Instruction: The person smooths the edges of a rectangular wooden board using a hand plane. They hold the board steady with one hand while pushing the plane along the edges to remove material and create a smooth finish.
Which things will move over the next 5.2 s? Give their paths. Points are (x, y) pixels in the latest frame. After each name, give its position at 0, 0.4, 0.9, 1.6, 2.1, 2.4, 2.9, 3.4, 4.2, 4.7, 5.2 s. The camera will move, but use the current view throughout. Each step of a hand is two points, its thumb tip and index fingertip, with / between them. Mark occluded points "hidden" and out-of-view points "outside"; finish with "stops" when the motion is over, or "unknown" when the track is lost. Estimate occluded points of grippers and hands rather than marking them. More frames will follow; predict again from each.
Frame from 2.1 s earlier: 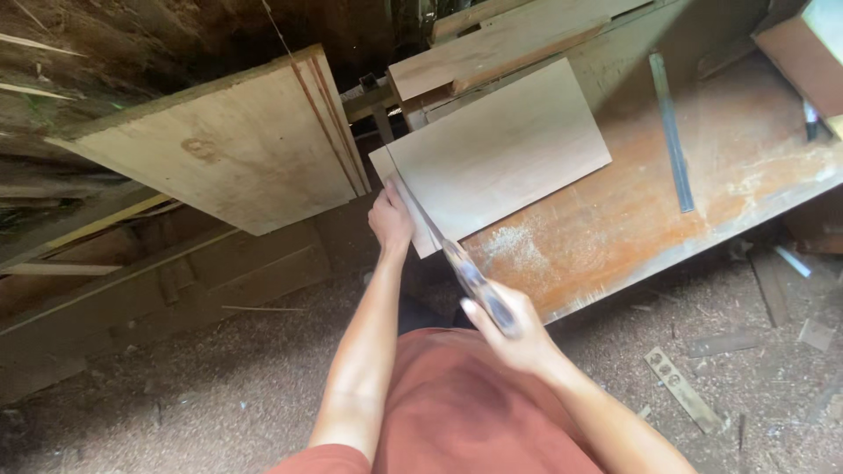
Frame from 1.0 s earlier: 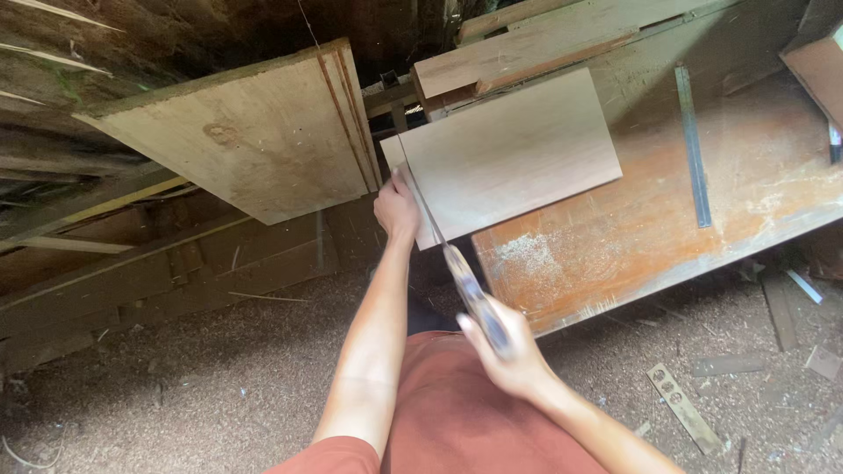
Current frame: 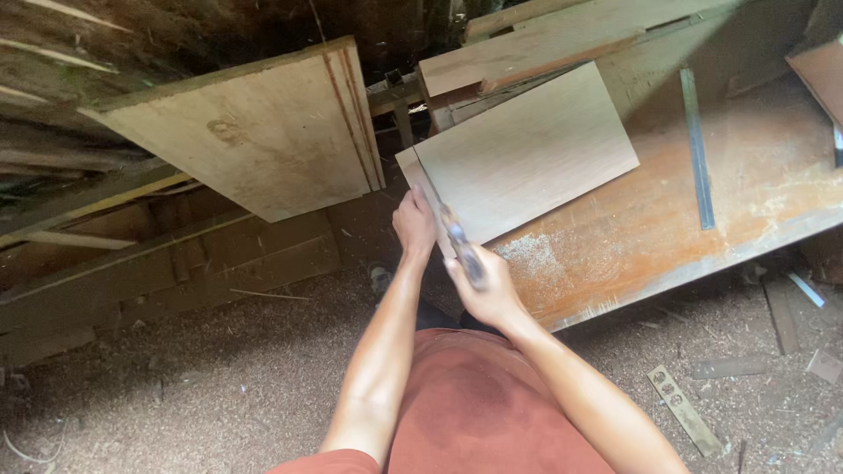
hand saw with worn handle: (448, 220) (467, 265) (447, 236) (439, 242) (444, 209) (452, 251) (435, 222) (434, 203) (445, 207) (437, 192) (451, 225)
pale rectangular wooden board: (520, 158) (507, 159) (519, 172) (504, 158) (522, 154) (504, 154) (509, 166) (508, 158) stops
left hand: (412, 184)/(421, 198) (397, 168)/(406, 182) (409, 182)/(418, 195) (397, 174)/(404, 189) (410, 176)/(419, 192) (396, 165)/(401, 182) (401, 179)/(410, 191) (406, 187)/(413, 197) (420, 192)/(425, 206) (418, 192)/(420, 202) (411, 182)/(417, 194)
right hand: (449, 262)/(457, 265) (474, 324)/(484, 330) (443, 271)/(455, 278) (442, 289)/(455, 294) (443, 249)/(451, 252) (460, 313)/(470, 320) (433, 258)/(437, 259) (437, 244)/(447, 254) (450, 245)/(453, 245) (435, 213)/(442, 224) (459, 270)/(472, 277)

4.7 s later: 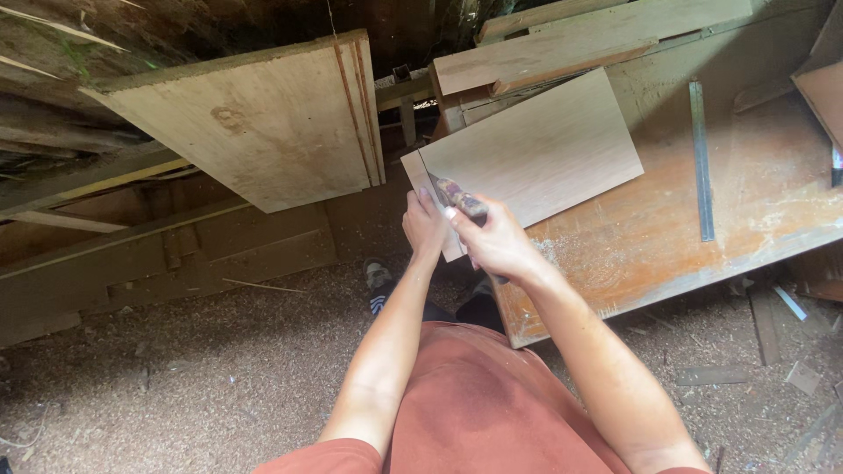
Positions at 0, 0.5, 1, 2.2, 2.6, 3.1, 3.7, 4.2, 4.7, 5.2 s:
hand saw with worn handle: (449, 192) (462, 226) (443, 196) (445, 185) (470, 232) (456, 231) (449, 218) (444, 206) (459, 243) (450, 237)
left hand: (424, 190)/(425, 200) (418, 180)/(423, 192) (419, 183)/(421, 193) (420, 169)/(421, 177) (420, 168)/(421, 175) (414, 167)/(417, 179) (418, 176)/(421, 187) (417, 175)/(420, 184) (409, 169)/(410, 176) (408, 172)/(412, 183)
right hand: (447, 214)/(452, 224) (469, 271)/(480, 279) (444, 230)/(451, 234) (444, 218)/(449, 226) (474, 289)/(481, 293) (457, 279)/(466, 284) (448, 257)/(453, 261) (441, 241)/(448, 243) (465, 304)/(478, 312) (454, 293)/(465, 300)

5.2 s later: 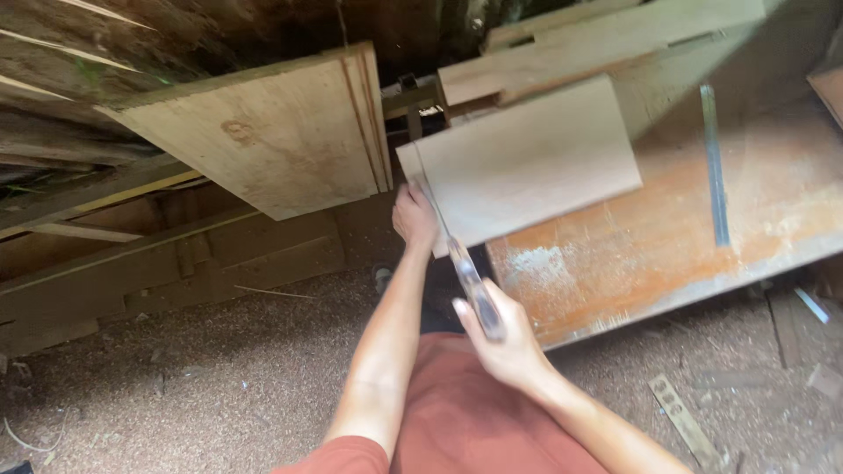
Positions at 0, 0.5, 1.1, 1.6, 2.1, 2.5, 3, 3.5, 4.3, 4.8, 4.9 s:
hand saw with worn handle: (457, 252) (448, 215) (450, 219) (482, 277) (477, 279) (439, 212) (458, 239) (477, 278) (477, 270) (480, 259) (480, 262)
left hand: (416, 184)/(421, 194) (418, 178)/(421, 183) (424, 191)/(427, 201) (415, 177)/(418, 186) (413, 181)/(416, 186) (415, 190)/(421, 201) (418, 188)/(422, 197) (411, 184)/(415, 192) (423, 181)/(428, 190) (419, 194)/(419, 208) (419, 198)/(418, 213)
right hand: (461, 308)/(473, 314) (447, 254)/(454, 256) (447, 255)/(453, 254) (490, 345)/(502, 351) (483, 347)/(496, 354) (432, 247)/(441, 246) (457, 275)/(463, 279) (484, 348)/(494, 353) (480, 336)/(493, 344) (488, 325)/(500, 332) (488, 326)/(500, 333)

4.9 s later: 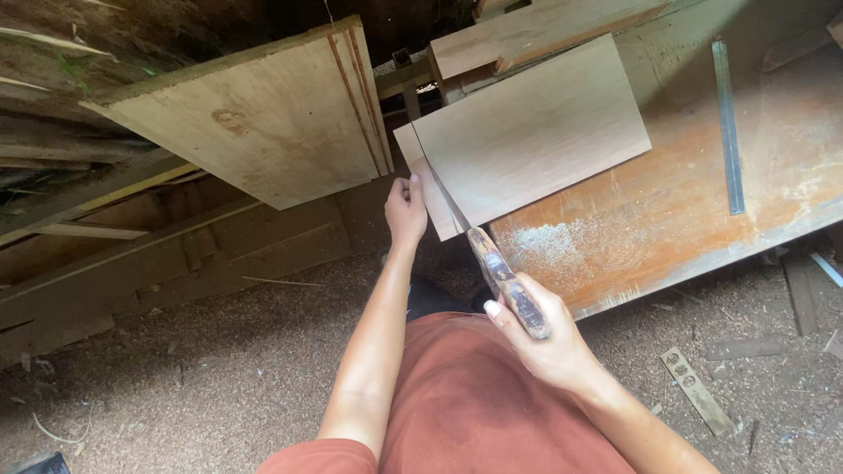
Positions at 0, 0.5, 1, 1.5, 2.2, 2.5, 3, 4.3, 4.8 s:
hand saw with worn handle: (479, 241) (491, 254) (497, 257) (467, 225) (492, 252) (479, 222) (515, 236) (526, 254) (534, 255)
pale rectangular wooden board: (526, 136) (532, 143) (536, 144) (530, 145) (536, 146) (543, 141) (556, 152) (577, 180) (579, 181)
left hand: (416, 176)/(415, 193) (423, 164)/(422, 172) (424, 167)/(421, 171) (415, 160)/(420, 174) (421, 156)/(426, 171) (429, 161)/(431, 167) (445, 184)/(451, 198) (526, 201)/(544, 173) (527, 203)/(534, 179)
right hand: (490, 306)/(503, 312) (502, 323)/(513, 325) (509, 325)/(524, 330) (469, 265)/(484, 272) (501, 323)/(516, 328) (480, 269)/(500, 280) (525, 283)/(539, 296) (529, 302)/(544, 310) (535, 305)/(547, 308)

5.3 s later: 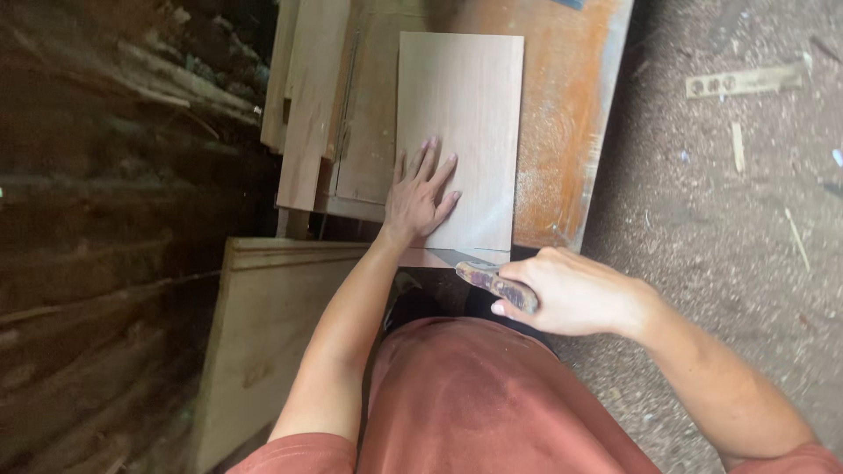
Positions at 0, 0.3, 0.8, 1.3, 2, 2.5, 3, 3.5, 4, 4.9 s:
hand saw with worn handle: (469, 271) (483, 270) (500, 267) (505, 269) (454, 255) (456, 254) (509, 272) (526, 268) (526, 274) (470, 245)
left hand: (458, 193)/(454, 153) (464, 194)/(451, 158) (478, 202)/(472, 156) (489, 199)/(486, 150) (490, 198)/(489, 149) (489, 199)/(488, 147) (489, 198)/(487, 148) (491, 198)/(492, 149) stops
right hand: (498, 310)/(521, 300) (524, 298)/(532, 291) (537, 298)/(546, 289) (543, 298)/(550, 291) (473, 286)/(485, 281) (475, 281)/(487, 276) (550, 313)/(556, 306) (572, 305)/(590, 305) (560, 313)/(575, 305) (491, 274)/(505, 271)

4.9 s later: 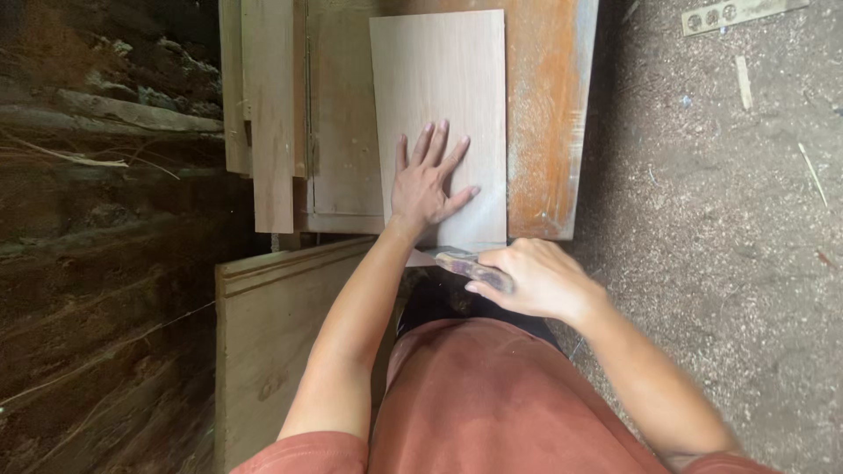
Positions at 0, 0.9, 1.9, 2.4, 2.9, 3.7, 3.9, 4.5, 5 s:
hand saw with worn handle: (448, 261) (516, 297) (465, 262) (471, 274) (516, 294) (463, 263) (498, 283) (493, 271) (540, 281)
pale rectangular wooden board: (443, 138) (458, 141) (456, 142) (457, 138) (456, 144) (455, 144) (461, 150) (456, 141) (455, 137)
left hand: (477, 191)/(466, 137) (488, 195)/(479, 141) (488, 197)/(480, 143) (487, 195)/(480, 142) (487, 198)/(479, 145) (486, 199)/(478, 146) (491, 205)/(484, 152) (491, 195)/(479, 142) (489, 191)/(477, 140)
right hand: (471, 289)/(486, 283) (549, 340)/(569, 331) (489, 286)/(498, 277) (492, 305)/(512, 302) (554, 341)/(557, 322) (492, 288)/(506, 282) (535, 319)/(549, 300) (519, 298)/(533, 293) (585, 317)/(606, 308)

